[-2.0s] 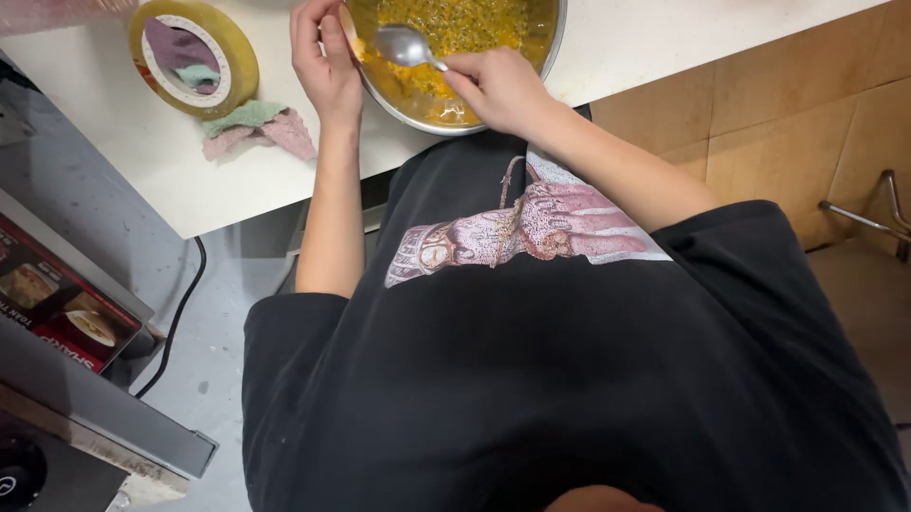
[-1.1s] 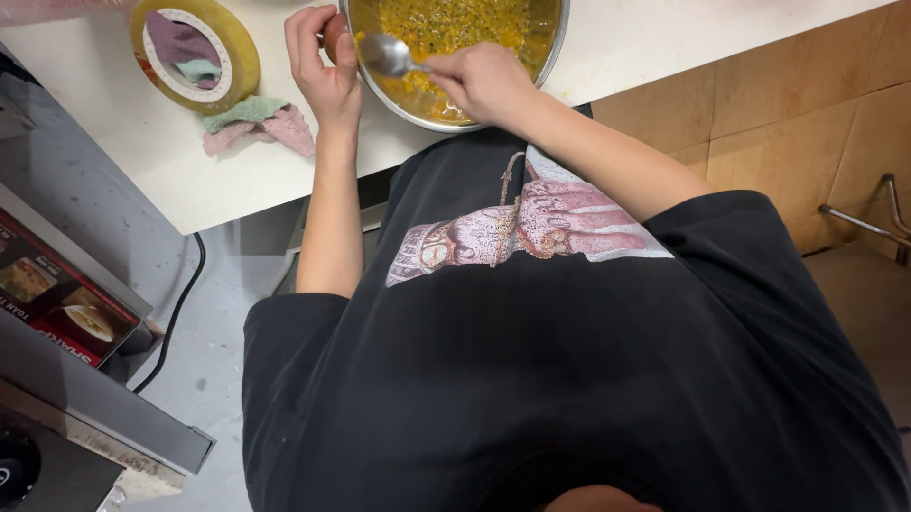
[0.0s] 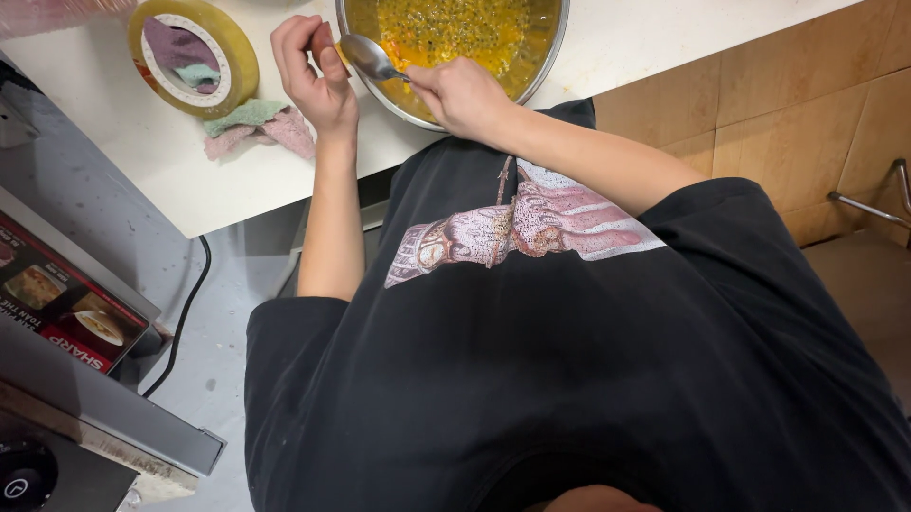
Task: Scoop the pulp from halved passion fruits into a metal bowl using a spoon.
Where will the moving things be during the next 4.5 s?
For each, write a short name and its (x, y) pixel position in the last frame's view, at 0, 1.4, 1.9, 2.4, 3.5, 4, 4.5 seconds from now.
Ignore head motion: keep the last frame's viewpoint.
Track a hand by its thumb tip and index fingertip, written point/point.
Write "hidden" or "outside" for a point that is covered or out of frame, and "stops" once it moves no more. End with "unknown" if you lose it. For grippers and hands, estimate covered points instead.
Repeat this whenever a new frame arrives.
metal spoon: (382, 67) (406, 46) (410, 56) (418, 51) (414, 82) (423, 77) (388, 66)
passion fruit half: (326, 54) (357, 52) (350, 52) (366, 54) (358, 46) (351, 52) (349, 63)
left hand: (330, 49)/(320, 23) (320, 37)/(348, 20) (322, 37)/(338, 36) (330, 29)/(355, 50) (328, 25)/(374, 26) (305, 34)/(351, 20) (306, 33)/(349, 37)
right hand: (413, 90)/(413, 86) (459, 73)/(443, 53) (452, 94)/(438, 76) (457, 87)/(445, 62) (446, 115)/(438, 120) (477, 106)/(453, 114) (436, 94)/(420, 74)

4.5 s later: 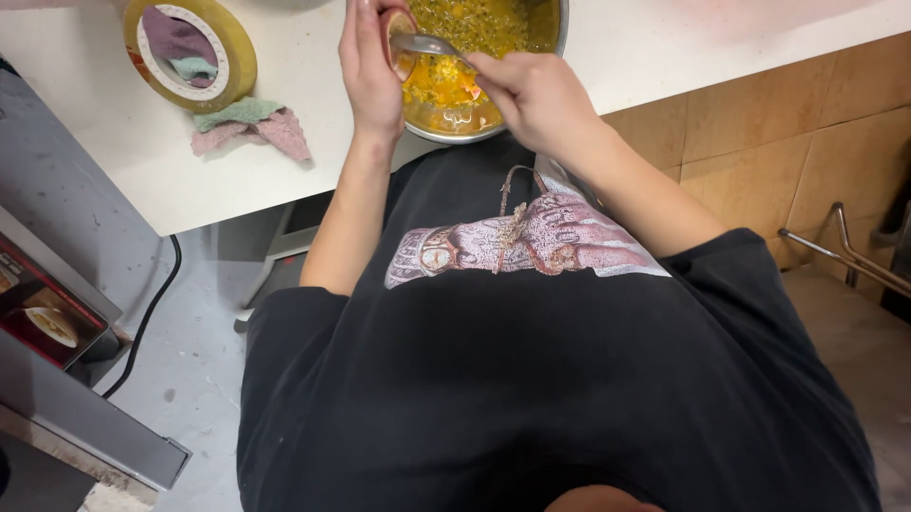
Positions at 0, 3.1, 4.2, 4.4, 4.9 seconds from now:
metal spoon: (438, 48) outside outside outside outside
left hand: (362, 5)/(401, 15) outside outside outside outside
right hand: (483, 81)/(469, 60) outside (579, 19)/(554, 15) (555, 25)/outside outside

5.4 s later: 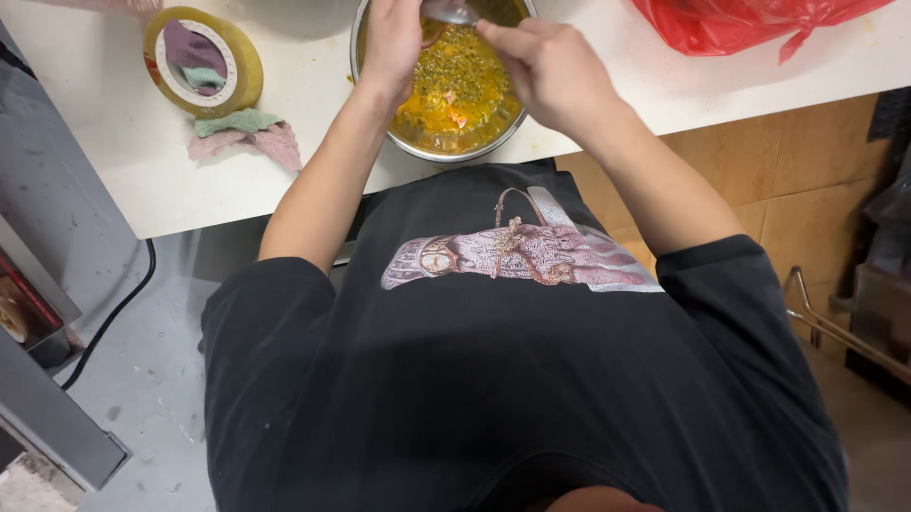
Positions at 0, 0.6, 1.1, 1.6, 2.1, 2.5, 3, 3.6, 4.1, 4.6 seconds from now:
metal spoon: (460, 16) (460, 36) (466, 33) (457, 52) (467, 54) (461, 64) (453, 84) (454, 86) (441, 83) (394, 77)
passion fruit half: (428, 23) (435, 9) (440, 16) (434, 25) (433, 25) (425, 15) (403, 25) (389, 36) (349, 42) (350, 39)
left hand: outside/(442, 2) outside/(434, 19) outside/(453, 3) outside/(445, 5) outside outside outside outside (312, 18)/(342, 13) (319, 22)/(344, 7)
right hand: (506, 49)/(482, 23) (501, 69)/(482, 46) (505, 68)/(489, 46) (496, 88)/(475, 63) (498, 93)/(477, 69) (497, 98)/(477, 73) (492, 119)/(478, 95) (487, 120)/(470, 96) (476, 113)/(462, 88) (426, 107)/(408, 86)

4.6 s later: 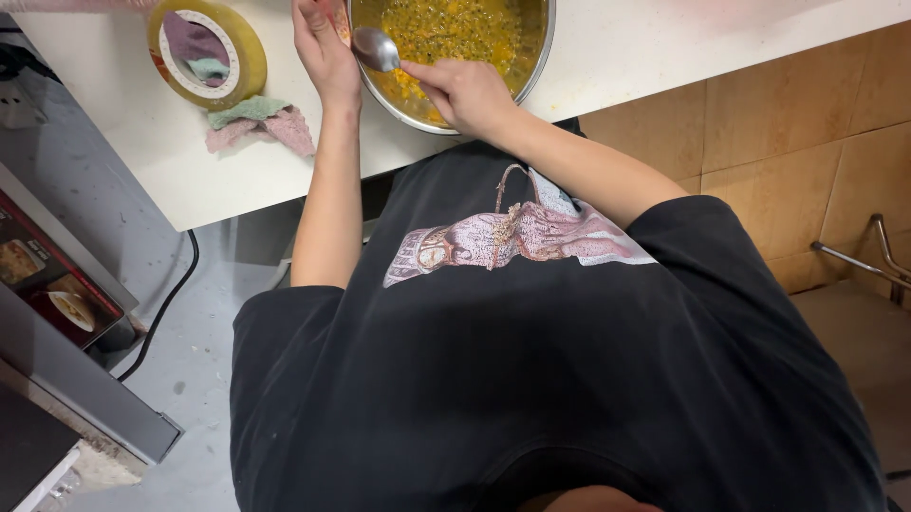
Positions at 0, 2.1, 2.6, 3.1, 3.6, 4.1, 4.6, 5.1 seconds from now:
metal spoon: (387, 57) (602, 69) (598, 48) (603, 25) (487, 44) (415, 75) (398, 62) (398, 73)
passion fruit half: hidden hidden hidden outside (435, 56) (395, 77) (381, 79) (374, 80)
right hand: (424, 85)/(402, 65) (602, 75)/(595, 61) (625, 76)/(610, 50) (631, 60)/(619, 32) (547, 65)/(514, 41) (467, 86)/(435, 72) (447, 80)/(420, 65) (442, 97)/(424, 81)

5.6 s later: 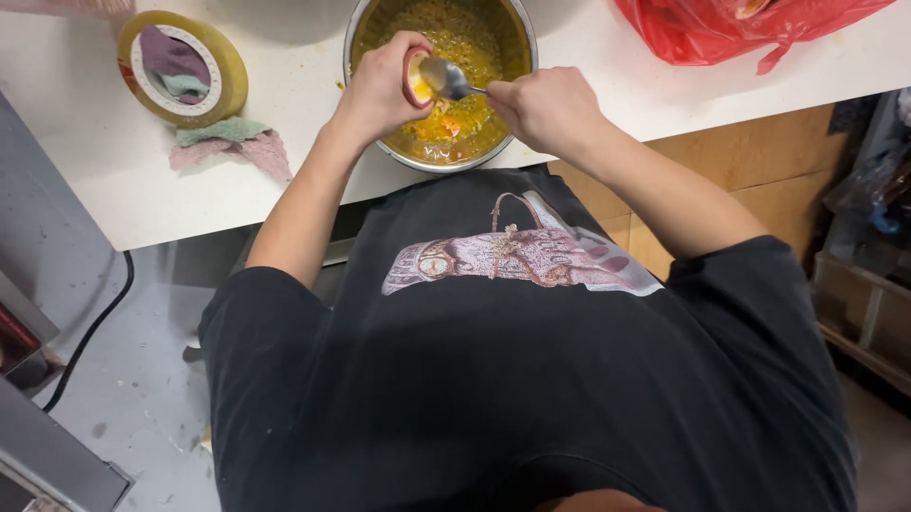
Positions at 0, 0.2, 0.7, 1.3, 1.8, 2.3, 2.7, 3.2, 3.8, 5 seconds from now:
metal spoon: (458, 85) (450, 89) (446, 93) (463, 100) (478, 86) (475, 79) (422, 105) (398, 106) (420, 91) (438, 99)
passion fruit half: (419, 78) (418, 79) (414, 76) (428, 87) (414, 85) (388, 78) (357, 83) (354, 86) (356, 86) (356, 78)
left hand: (433, 100)/(427, 47) (431, 106)/(426, 48) (423, 106)/(422, 52) (430, 106)/(434, 59) (423, 108)/(411, 61) (401, 106)/(387, 41) (371, 113)/(353, 54) (369, 117)/(349, 58) (370, 117)/(355, 51) (381, 114)/(349, 43)
right hand: (490, 103)/(502, 105) (487, 106)/(500, 104) (485, 107)/(496, 106) (491, 115)/(497, 114) (511, 108)/(522, 110) (501, 98)/(501, 99) (451, 120)/(450, 122) (427, 120)/(438, 123) (449, 108)/(449, 109) (462, 115)/(471, 122)

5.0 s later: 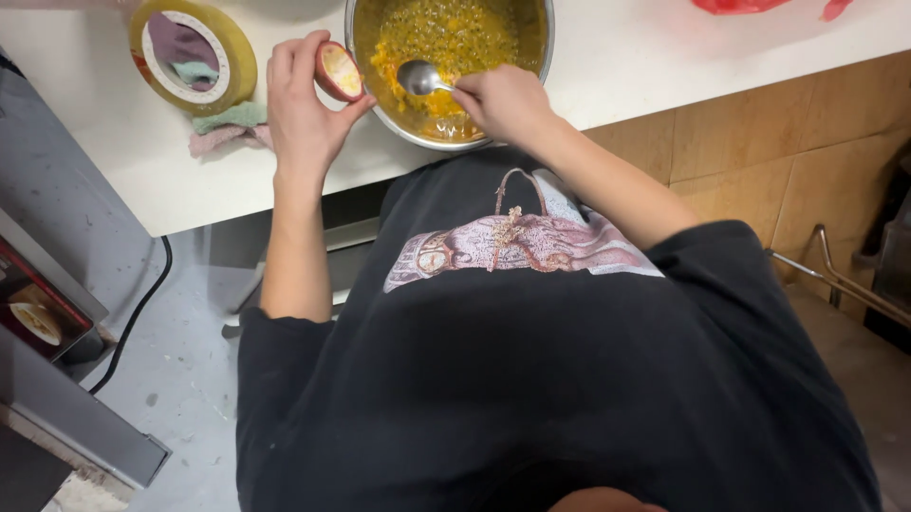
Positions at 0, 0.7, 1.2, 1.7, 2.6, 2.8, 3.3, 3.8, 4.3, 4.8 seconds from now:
metal spoon: (431, 82) (591, 89) (594, 79) (601, 63) (436, 59) (416, 63) (401, 73) (400, 86) (399, 105) (402, 105)
passion fruit half: (339, 71) outside hidden hidden hidden hidden hidden hidden hidden hidden
passion fruit half: hidden hidden hidden hidden (400, 75) (391, 77) (355, 75) (361, 76) (369, 87) (369, 91)
left hand: (369, 106)/(326, 36) outside unknown
right hand: (458, 98)/(469, 105) (600, 105)/(593, 102) (613, 101)/(606, 100) (619, 87)/(610, 86) (494, 79)/(462, 57) (479, 84)/(439, 60) (463, 97)/(426, 72) (445, 111)/(426, 95) (423, 120)/(427, 121) (426, 119)/(433, 118)

